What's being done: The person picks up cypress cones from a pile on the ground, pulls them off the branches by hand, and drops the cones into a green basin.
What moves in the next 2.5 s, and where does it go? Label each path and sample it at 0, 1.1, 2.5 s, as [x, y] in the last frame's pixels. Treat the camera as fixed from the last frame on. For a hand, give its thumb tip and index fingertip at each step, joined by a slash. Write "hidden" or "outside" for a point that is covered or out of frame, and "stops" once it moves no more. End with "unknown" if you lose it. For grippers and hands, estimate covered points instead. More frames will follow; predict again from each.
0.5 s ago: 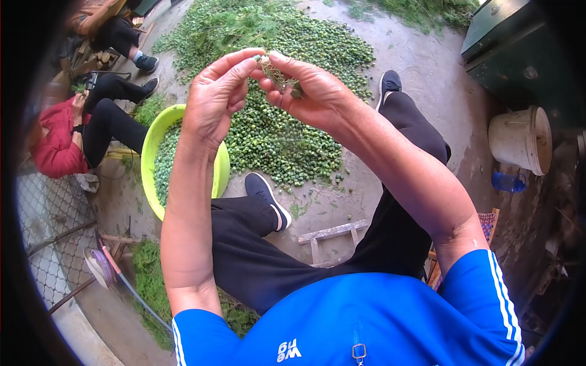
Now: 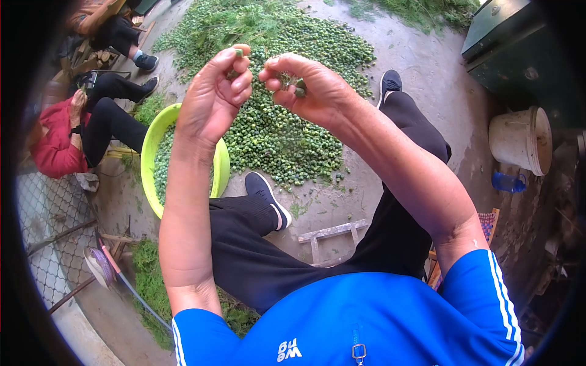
cypress sprig with cones: [289, 83] [285, 71] hidden
left hand: [227, 51]/[246, 47] [256, 65]/[262, 57] [166, 136]/[160, 117]
right hand: [272, 65]/[270, 66] [288, 47]/[274, 58] [304, 50]/[299, 49]

